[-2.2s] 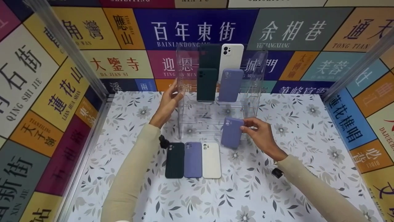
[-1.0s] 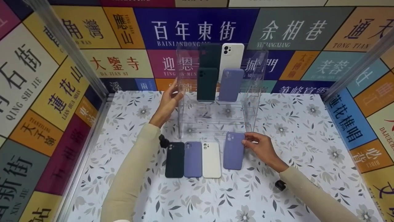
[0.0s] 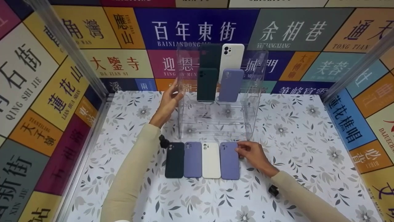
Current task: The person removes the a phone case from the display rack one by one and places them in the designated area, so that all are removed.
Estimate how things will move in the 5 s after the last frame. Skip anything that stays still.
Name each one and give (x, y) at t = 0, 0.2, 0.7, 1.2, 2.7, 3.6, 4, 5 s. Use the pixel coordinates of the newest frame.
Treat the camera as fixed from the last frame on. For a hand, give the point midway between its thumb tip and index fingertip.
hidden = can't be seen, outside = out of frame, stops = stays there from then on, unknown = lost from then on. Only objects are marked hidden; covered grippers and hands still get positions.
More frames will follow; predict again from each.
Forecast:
right hand: (239, 143) (239, 144) (238, 144) (236, 145) (250, 108) (252, 84) (249, 79) (246, 74)

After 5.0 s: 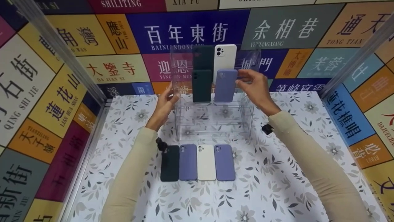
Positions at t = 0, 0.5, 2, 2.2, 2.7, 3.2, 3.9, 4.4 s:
purple phone case: (226, 86) (226, 87) (237, 114) (237, 118) (239, 127) (244, 138) (247, 151) (245, 158)
right hand: (240, 74) (239, 77) (250, 105) (250, 109) (251, 117) (256, 128) (259, 138) (256, 143)

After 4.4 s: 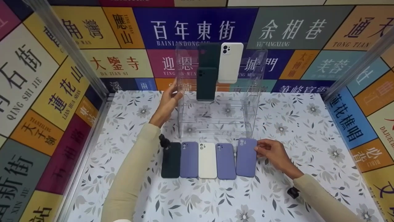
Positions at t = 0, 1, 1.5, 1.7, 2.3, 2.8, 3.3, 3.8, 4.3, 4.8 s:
right hand: (258, 142) (254, 146) (253, 147) (254, 146) (252, 133) (247, 121) (243, 106) (233, 95) (223, 84) (219, 78)

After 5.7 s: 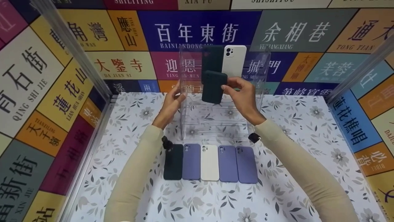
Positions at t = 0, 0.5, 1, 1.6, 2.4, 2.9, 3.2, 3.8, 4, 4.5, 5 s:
dark green phone case: (214, 87) (223, 97) (229, 107) (237, 120) (259, 134) (267, 142) (268, 148) (267, 156) (266, 158) (265, 166) (266, 167)
right hand: (226, 81) (236, 91) (242, 100) (250, 113) (272, 127) (280, 134) (282, 139) (279, 144) (279, 146) (275, 153) (275, 148)

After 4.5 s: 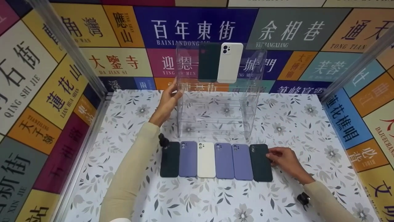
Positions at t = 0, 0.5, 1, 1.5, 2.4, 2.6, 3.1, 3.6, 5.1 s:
white phone case: (230, 62) (230, 62) (230, 62) (230, 62) (230, 62) (230, 62) (230, 62) (230, 63) (244, 64)
right hand: (271, 150) (270, 145) (268, 130) (265, 111) (251, 82) (249, 77) (247, 66) (243, 63) (255, 64)

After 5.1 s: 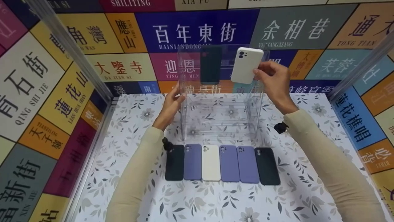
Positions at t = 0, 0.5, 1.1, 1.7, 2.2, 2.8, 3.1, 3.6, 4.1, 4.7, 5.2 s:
white phone case: (247, 65) (259, 77) (267, 89) (270, 99) (277, 106) (285, 119) (286, 125) (285, 136) (290, 145) (290, 158) (288, 165)
right hand: (258, 65) (270, 76) (278, 88) (281, 98) (289, 105) (297, 119) (298, 125) (297, 135) (302, 144) (302, 154) (298, 160)

